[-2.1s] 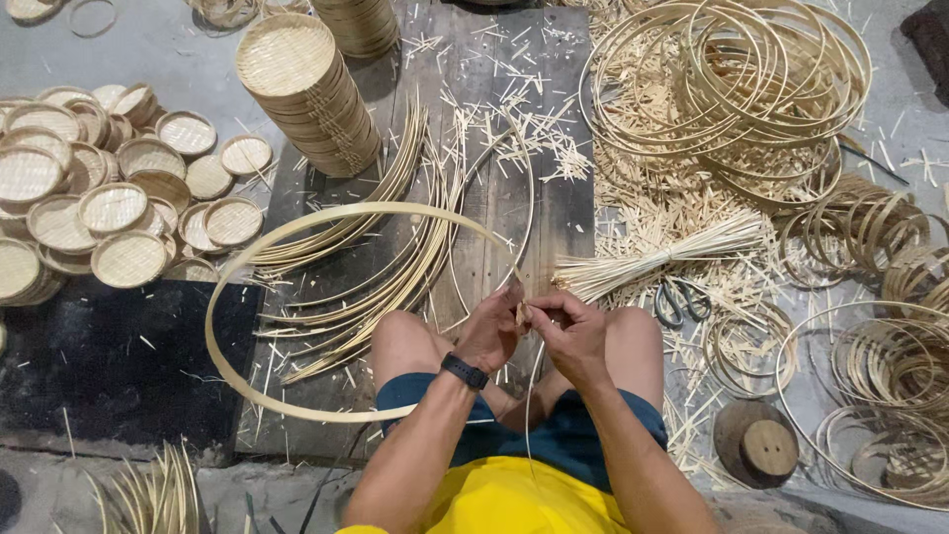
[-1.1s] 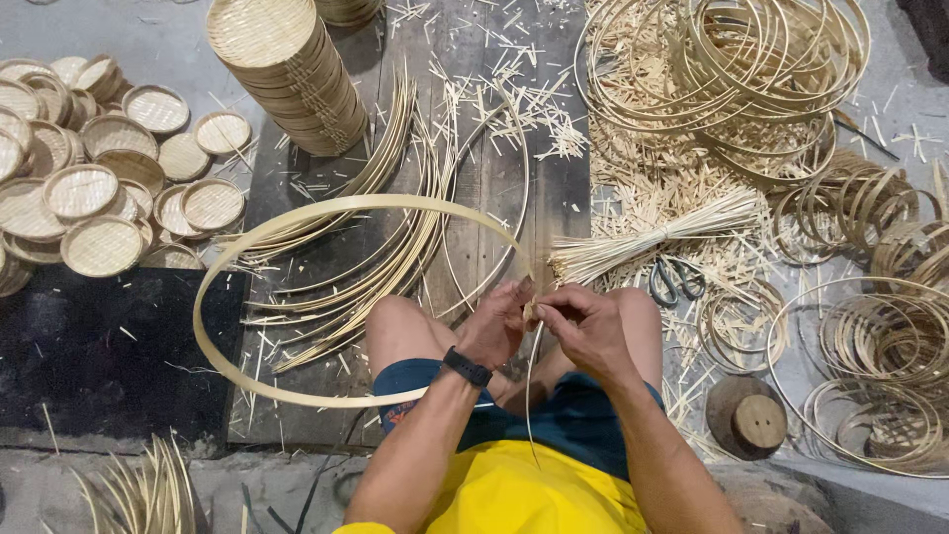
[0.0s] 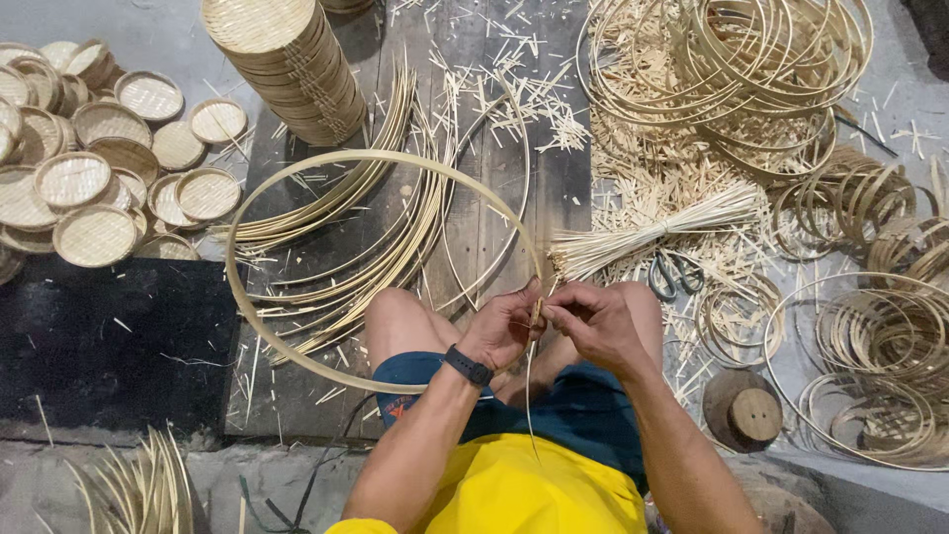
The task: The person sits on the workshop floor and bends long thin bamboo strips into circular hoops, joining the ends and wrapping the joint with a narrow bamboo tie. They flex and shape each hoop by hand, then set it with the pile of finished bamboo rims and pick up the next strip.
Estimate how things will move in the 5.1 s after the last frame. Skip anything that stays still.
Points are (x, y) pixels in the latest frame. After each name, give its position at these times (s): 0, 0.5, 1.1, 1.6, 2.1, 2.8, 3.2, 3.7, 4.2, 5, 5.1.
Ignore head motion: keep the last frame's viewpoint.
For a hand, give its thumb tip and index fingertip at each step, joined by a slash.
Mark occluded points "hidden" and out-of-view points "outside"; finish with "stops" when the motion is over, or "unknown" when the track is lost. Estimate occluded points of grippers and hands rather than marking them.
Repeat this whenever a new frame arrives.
large bamboo hoop: (384, 271) (388, 274) (610, 208) (620, 348) (613, 350) (589, 326) (535, 228) (614, 331) (629, 356) (550, 220) (551, 235)
left hand: (542, 271)/(551, 289) (550, 277)/(563, 284) (477, 181)/(536, 224) (506, 201)/(509, 279) (507, 210)/(509, 270) (470, 223)/(469, 259) (380, 192)/(399, 231) (506, 208)/(529, 233) (526, 233)/(520, 271) (389, 198)/(416, 206) (386, 187)/(423, 198)
right hand: (545, 310)/(541, 309) (546, 315)/(553, 316) (561, 256)/(591, 195) (524, 274)/(559, 247) (518, 263)/(552, 237) (637, 185)/(663, 233) (712, 218)/(672, 220) (625, 195)/(606, 180) (534, 257)/(585, 240) (725, 211)/(678, 208) (725, 209)/(678, 208)

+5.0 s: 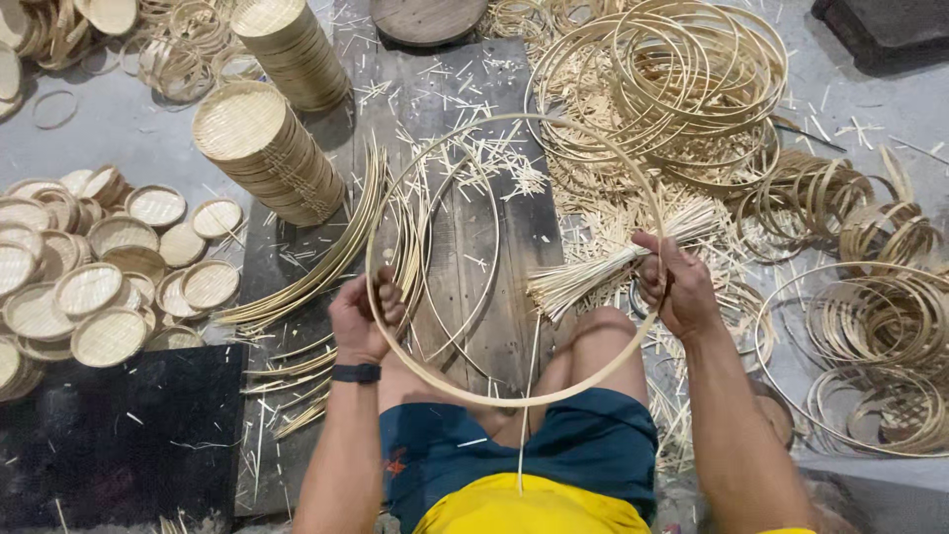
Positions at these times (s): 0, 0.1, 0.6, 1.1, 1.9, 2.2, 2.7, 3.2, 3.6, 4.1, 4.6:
large bamboo hoop: (515, 260) (517, 273) (518, 275) (658, 95) hidden hidden hidden hidden hidden hidden hidden
curved flat bamboo strip: (426, 264) (426, 264) (426, 264) (426, 264) (426, 264) (426, 264) (434, 249) (467, 267) (441, 215) (446, 325) (441, 302)
curved flat bamboo strip: (495, 255) (495, 255) (495, 255) (495, 255) (495, 255) (495, 255) (473, 234) (472, 261) (524, 253) (604, 232) (644, 278)
narrow bamboo tie: (526, 403) (526, 403) (526, 403) (526, 403) (526, 407) (667, 234) (627, 466) (559, 422) (564, 403) (581, 352) (627, 330)
left hand: (361, 262)/(385, 265) (356, 252)/(390, 258) (369, 231)/(390, 245) (416, 304)/(428, 320) (542, 404)/(544, 413) (480, 336)/(436, 301) (492, 302)/(474, 293) (512, 335)/(518, 319) (500, 341)/(502, 329) (444, 232)/(450, 205) (470, 437)/(491, 430)
right hand: (668, 228)/(629, 231) (667, 227)/(628, 231) (654, 231)/(627, 232) (728, 210)/(714, 216) (562, 298)/(549, 301) (664, 282)/(642, 285) (643, 369)/(631, 369) (499, 324)/(501, 308) (532, 317)/(532, 306) (563, 317)/(565, 311) (606, 335)/(611, 324)

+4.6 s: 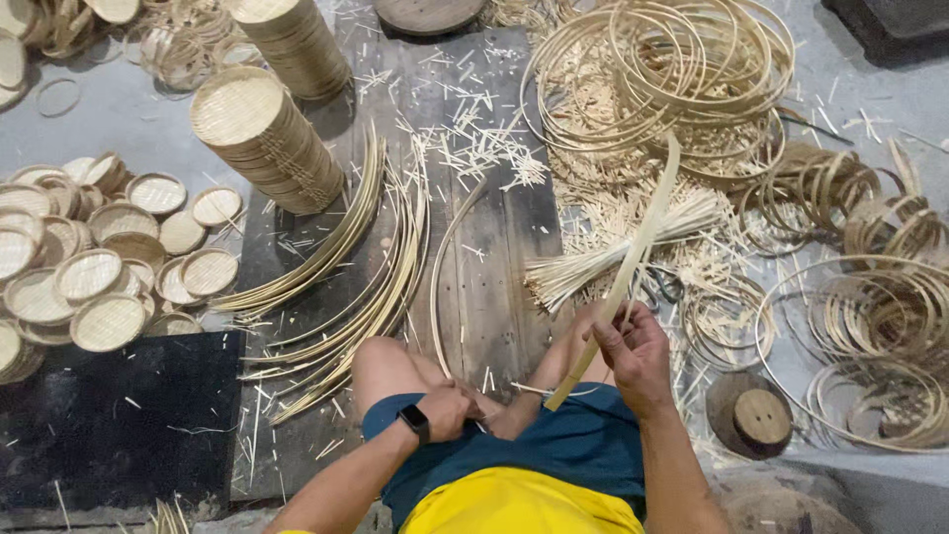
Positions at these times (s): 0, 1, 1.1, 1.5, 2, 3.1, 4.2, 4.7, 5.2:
curved flat bamboo strip: (436, 289) (446, 300) (446, 298) (447, 306) (447, 300) (298, 153) hidden hidden (437, 324)
curved flat bamboo strip: (635, 260) (810, 165) (826, 162) (823, 163) (826, 153) (536, 304) (515, 63) (557, 55) (721, 81)
narrow bamboo tie: (623, 319) (703, 258) (711, 259) (721, 251) (723, 239) (599, 254) (550, 259) (561, 261) (526, 237)
left hand: (465, 426)/(487, 420) (556, 311)/(576, 293) (558, 311)/(581, 291) (558, 317)/(583, 293) (556, 302)/(574, 295) (310, 190)/(327, 177) (479, 267)/(499, 254) (484, 266)/(502, 249) (543, 274)/(551, 261)
right hand: (602, 324)/(607, 314) (653, 258)/(673, 244) (658, 262)/(679, 245) (662, 250)/(678, 239) (658, 241)/(672, 235) (606, 278)/(593, 261) (589, 276)/(596, 256) (597, 271)/(600, 260) (526, 211)/(555, 203)

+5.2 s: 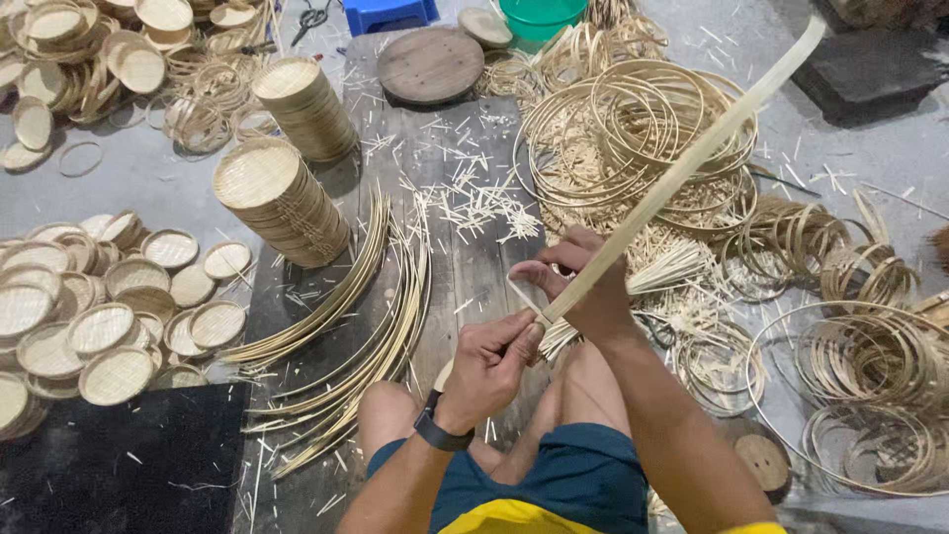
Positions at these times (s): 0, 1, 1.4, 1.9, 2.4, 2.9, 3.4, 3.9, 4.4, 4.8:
curved flat bamboo strip: (442, 378) (428, 351) (423, 341) (415, 305) (393, 317) (385, 318) (404, 325) (380, 322) (401, 346) (356, 329)
curved flat bamboo strip: (682, 166) (698, 199) (695, 165) (584, 108) (699, 192) (636, 135) (709, 241) (637, 165) (725, 225) (691, 169)
narrow bamboo tie: (522, 294) (515, 290) (512, 288) (490, 333) (521, 283) (523, 290) (553, 299) (518, 301) (462, 292) (420, 285)
left hand: (538, 328)/(545, 316) (543, 320)/(549, 333) (531, 313)/(544, 306) (497, 271)/(507, 268) (530, 313)/(540, 301) (517, 274)/(526, 264) (548, 328)/(559, 325) (508, 292)/(526, 268) (542, 341)/(550, 336) (522, 304)/(538, 289)
right hand: (521, 270)/(547, 262) (574, 249)/(580, 262) (525, 268)/(517, 267) (540, 341)/(539, 338) (507, 244)/(503, 261) (523, 327)/(518, 318) (524, 273)/(521, 282) (517, 322)/(515, 323) (499, 271)/(494, 284) (529, 314)/(524, 304)

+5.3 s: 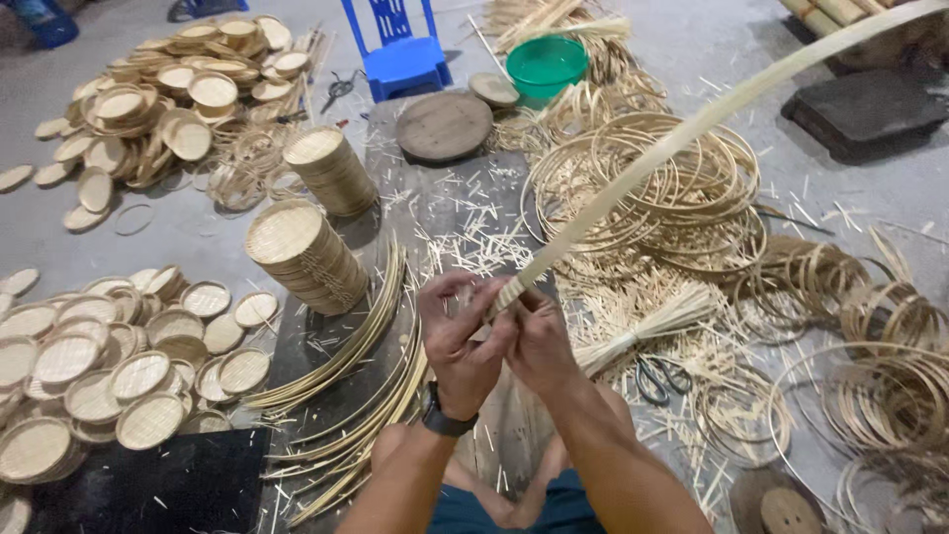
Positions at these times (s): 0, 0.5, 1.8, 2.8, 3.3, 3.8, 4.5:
curved flat bamboo strip: (342, 371) (322, 365) outside (379, 426) hidden hidden (283, 234)
curved flat bamboo strip: (690, 131) (729, 195) (525, 194) (688, 189) (541, 138) (510, 290) (610, 417)
narrow bamboo tie: (506, 295) (464, 243) (524, 365) (578, 315) hidden hidden (767, 390)
left hand: (506, 312)/(495, 284) (470, 335)/(472, 328) (513, 327)/(518, 340) (584, 358)/(573, 391) (511, 285)/(513, 297) (504, 327)/(504, 344) (353, 320)/(371, 321)
right hand: (510, 298)/(496, 293) (487, 318)/(490, 321) (521, 366)/(528, 362) (579, 293)/(576, 302) (520, 229)/(518, 233) (524, 247)/(525, 258) (788, 392)/(774, 384)

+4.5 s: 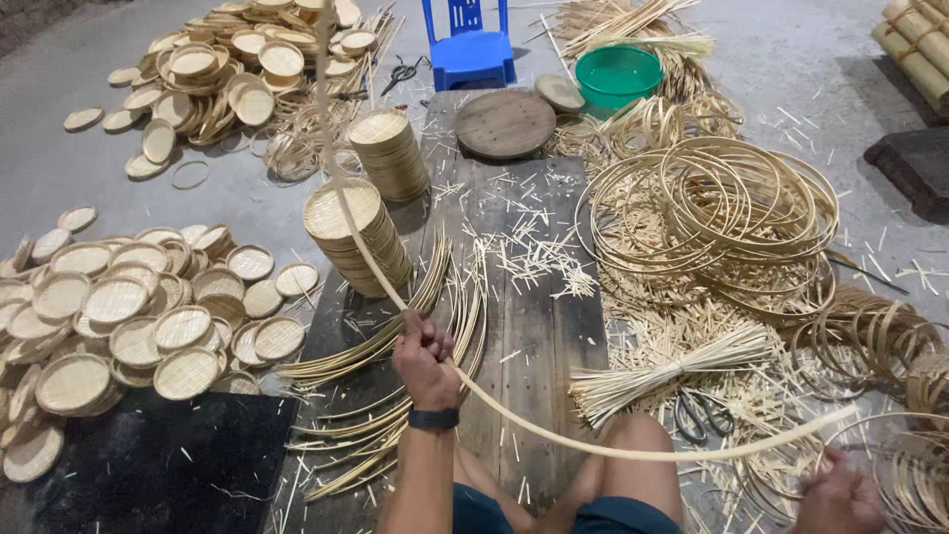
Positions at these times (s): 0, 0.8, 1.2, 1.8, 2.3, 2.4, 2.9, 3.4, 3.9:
curved flat bamboo strip: (348, 215) (340, 392) (355, 424) (403, 480) (420, 488) (413, 483) (415, 486) (421, 472) (558, 350)
curved flat bamboo strip: (660, 455) (735, 474) (738, 425) (678, 454) (635, 479) (631, 481) (621, 483) (592, 381) (677, 372)
narrow bamboo tie: (824, 452) hidden hidden (623, 404) (554, 479) (550, 486) (557, 499) (583, 497) (668, 503)
left hand: (404, 311)/(421, 315) (224, 303)/(269, 287) (239, 320)/(278, 304) (422, 389)/(447, 371) (493, 394)/(496, 411) (509, 402)/(510, 422) (518, 425)/(520, 441) (500, 373)/(522, 386) (427, 284)/(422, 256)
right hand: (850, 459)/(833, 447) (910, 396)/(923, 370) (812, 316)/(821, 296) (650, 376)/(622, 343) (590, 418)/(549, 412) (593, 424)/(548, 416) (599, 436)/(554, 427) (574, 436)/(586, 406) (702, 462)/(703, 380)

